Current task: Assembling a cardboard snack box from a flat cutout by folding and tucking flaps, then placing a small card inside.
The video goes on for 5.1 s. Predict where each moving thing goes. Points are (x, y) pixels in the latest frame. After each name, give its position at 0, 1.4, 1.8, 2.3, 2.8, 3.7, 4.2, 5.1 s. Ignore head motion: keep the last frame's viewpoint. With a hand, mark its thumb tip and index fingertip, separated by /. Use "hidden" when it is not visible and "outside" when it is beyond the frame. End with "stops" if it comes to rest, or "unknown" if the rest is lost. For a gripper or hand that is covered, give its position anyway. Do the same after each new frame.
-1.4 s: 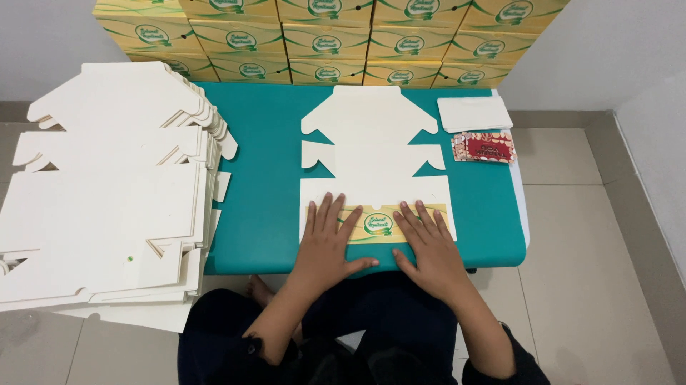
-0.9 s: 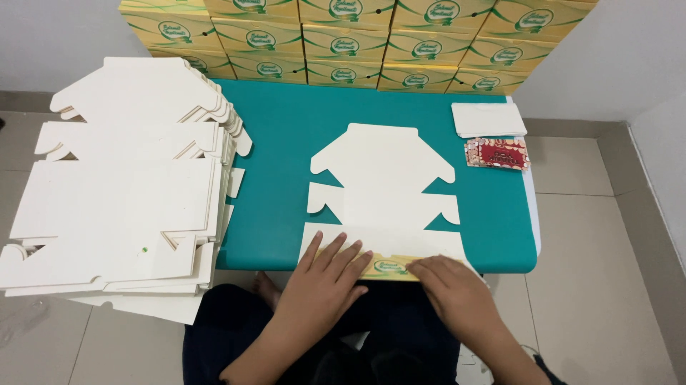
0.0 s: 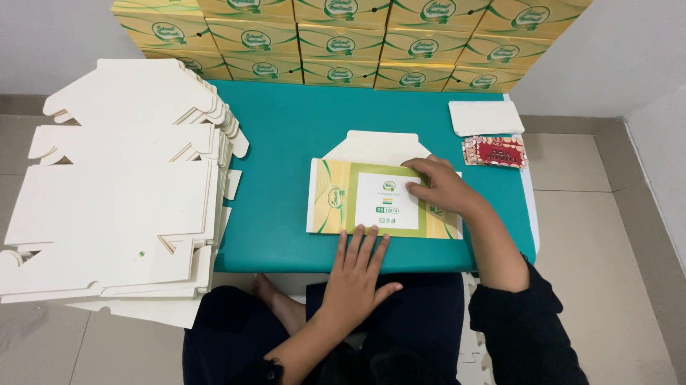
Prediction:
yellow and white cardboard snack box cutout: (384, 190) (384, 197) (387, 197) (381, 197) (389, 206) (382, 175) (378, 176) (385, 176)
left hand: (403, 284)/(385, 235) (371, 282)/(347, 239) (363, 286)/(348, 242) (356, 252)/(329, 222) (335, 243)/(316, 219) (342, 195)/(314, 163) (380, 255)/(364, 227) (382, 248)/(369, 224)
right hand: (413, 188)/(405, 169) (437, 251)/(437, 241) (359, 252)/(357, 241) (427, 246)/(443, 218) (435, 258)/(463, 222) (396, 233)/(388, 219) (386, 234)/(380, 228) (436, 235)/(423, 225)

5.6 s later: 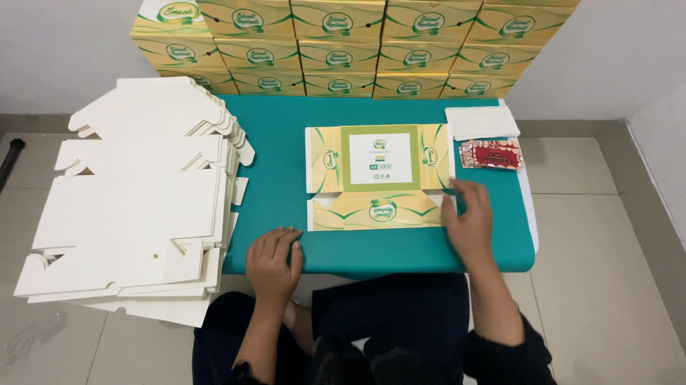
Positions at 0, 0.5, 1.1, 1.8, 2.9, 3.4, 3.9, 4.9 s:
yellow and white cardboard snack box cutout: (379, 176) (399, 150) (375, 199) (365, 200) (362, 200) (365, 199) (364, 199) (370, 198)
left hand: (297, 239)/(301, 231) (297, 242)/(301, 235) (275, 249)/(283, 232) (271, 229)/(263, 218) (305, 267)/(286, 232) (327, 278)/(295, 234) (332, 290)/(302, 234) (340, 277)/(310, 232)
right hand: (448, 199)/(451, 182) (475, 159)/(475, 149) (353, 262)/(338, 242) (300, 262)/(287, 244) (297, 269)/(294, 255) (347, 277)/(340, 243) (347, 275)/(341, 244) (358, 221)/(355, 208)

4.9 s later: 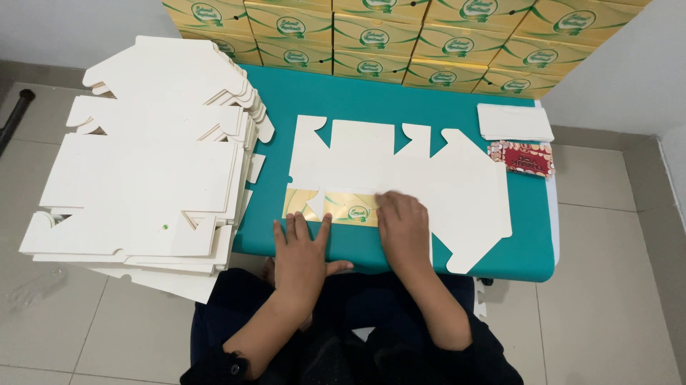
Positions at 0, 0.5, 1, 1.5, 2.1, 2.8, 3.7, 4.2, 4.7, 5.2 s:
left hand: (354, 265)/(327, 216) (347, 269)/(324, 215) (353, 268)/(323, 216) (353, 270)/(324, 217) (396, 293)/(386, 224) (411, 290)/(394, 228) (407, 290)/(396, 230) (413, 281)/(393, 222) (450, 302)/(431, 232) (437, 295)/(432, 236)
right hand: (379, 210)/(377, 197) (334, 230)/(331, 219) (386, 242)/(379, 232) (374, 240)/(367, 220) (390, 272)/(382, 246) (415, 228)/(422, 215) (410, 256)/(408, 235) (461, 275)/(463, 245) (466, 239)/(482, 214) (444, 257)/(443, 238)

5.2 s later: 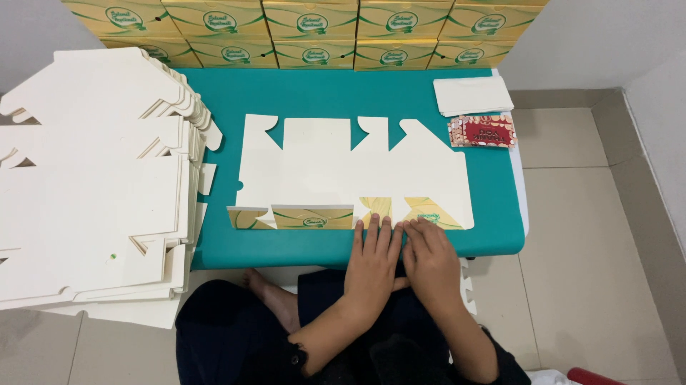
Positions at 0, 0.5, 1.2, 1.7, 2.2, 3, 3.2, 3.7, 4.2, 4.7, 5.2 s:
yellow and white cardboard snack box cutout: (352, 174) (349, 176) (347, 180) (365, 183) (357, 171) (358, 172) (356, 173) (341, 219) (359, 199) stops
left hand: (410, 281)/(396, 223) (406, 273)/(394, 223) (396, 287)/(390, 239) (315, 271)/(317, 243) (316, 274)/(317, 270) (318, 268)/(315, 269) (313, 270)/(312, 270) (228, 273)/(218, 245) (257, 249)/(239, 224) (263, 244)/(252, 222) (272, 248)/(265, 227)
right hand: (408, 243)/(405, 225) (405, 246)/(404, 230) (468, 241)/(458, 234) (334, 295)/(326, 286) (328, 275)/(328, 267) (386, 263)/(380, 258) (375, 264)/(365, 255) (339, 303)/(331, 288) (301, 233)/(300, 224) (293, 218)/(284, 207) (298, 247)/(287, 233)

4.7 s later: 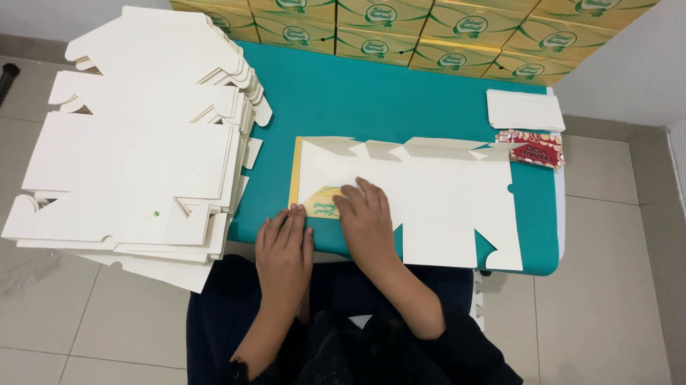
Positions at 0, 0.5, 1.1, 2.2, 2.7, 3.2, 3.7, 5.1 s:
left hand: (310, 228)/(304, 205) (314, 234)/(310, 212) (323, 250)/(321, 214) (369, 264)/(361, 217) (367, 261)/(363, 218) (367, 264)/(364, 215) (400, 290)/(386, 231) (404, 272)/(402, 229)
right hand: (342, 207)/(336, 195) (344, 236)/(334, 221) (348, 263)/(346, 232) (387, 224)/(415, 183) (376, 232)/(371, 215) (373, 244)/(376, 218) (384, 270)/(391, 228) (418, 254)/(417, 233)

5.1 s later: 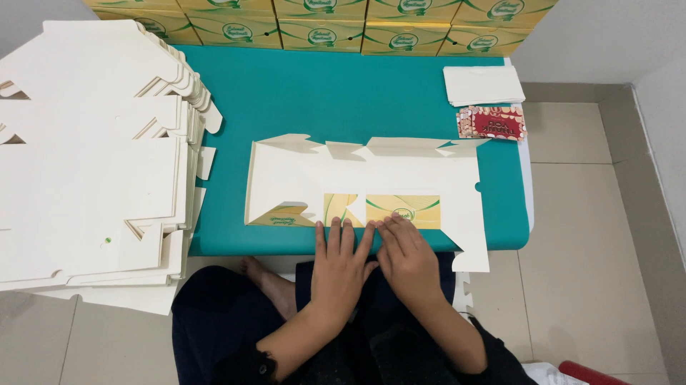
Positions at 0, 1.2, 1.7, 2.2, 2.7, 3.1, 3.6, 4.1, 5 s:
yellow and white cardboard snack box cutout: (364, 187) (365, 185) (365, 181) (370, 181) (370, 183) (353, 175) (348, 134) (356, 129) (344, 130)
left hand: (376, 262)/(368, 219) (424, 263)/(428, 217) (437, 258)/(443, 216) (437, 274)/(450, 222) (451, 195)/(424, 146) (393, 213)/(395, 190) (399, 173)/(394, 164) stops
right hand: (385, 244)/(381, 223) (472, 278)/(471, 230) (471, 219)/(488, 216) (479, 220)/(492, 204) (481, 225)/(482, 220) (448, 220)/(445, 214) (437, 163)/(432, 157) (448, 163)/(443, 157) (417, 170)/(411, 154)

